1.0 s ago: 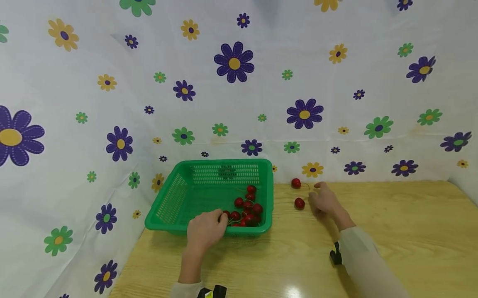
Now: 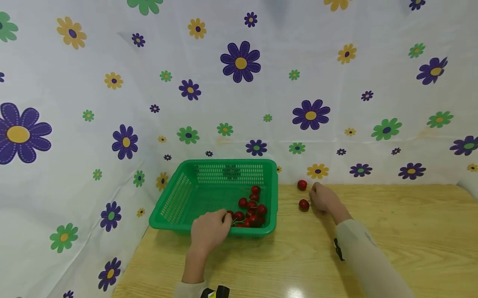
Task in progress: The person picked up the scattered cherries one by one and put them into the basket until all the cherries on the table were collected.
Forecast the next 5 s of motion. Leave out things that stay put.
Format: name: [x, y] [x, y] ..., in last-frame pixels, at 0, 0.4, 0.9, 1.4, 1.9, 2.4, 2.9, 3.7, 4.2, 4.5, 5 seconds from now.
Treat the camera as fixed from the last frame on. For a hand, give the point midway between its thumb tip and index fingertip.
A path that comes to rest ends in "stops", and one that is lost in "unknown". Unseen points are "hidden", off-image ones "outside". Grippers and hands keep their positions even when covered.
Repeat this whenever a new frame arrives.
red cherry with stem: [302, 185] [305, 188] [297, 185] [271, 179] [255, 192] [254, 191] [255, 190] [255, 190] [258, 187] stops
right hand: [299, 191] [299, 191] [291, 179] [269, 172] [252, 184] [252, 186] [253, 187] [254, 187] [254, 188] [252, 190] [264, 203]

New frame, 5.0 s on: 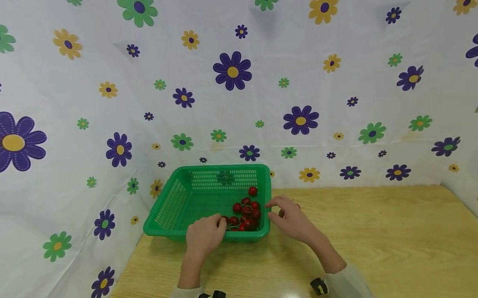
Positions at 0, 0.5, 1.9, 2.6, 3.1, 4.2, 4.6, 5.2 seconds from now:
red cherry with stem: [296, 208] [296, 208] [296, 208] [296, 208] [296, 208] [293, 202] [295, 196] [259, 175]
right hand: [258, 206] [295, 207] [303, 234] [302, 232] [297, 210] [290, 205] [291, 201] [259, 182]

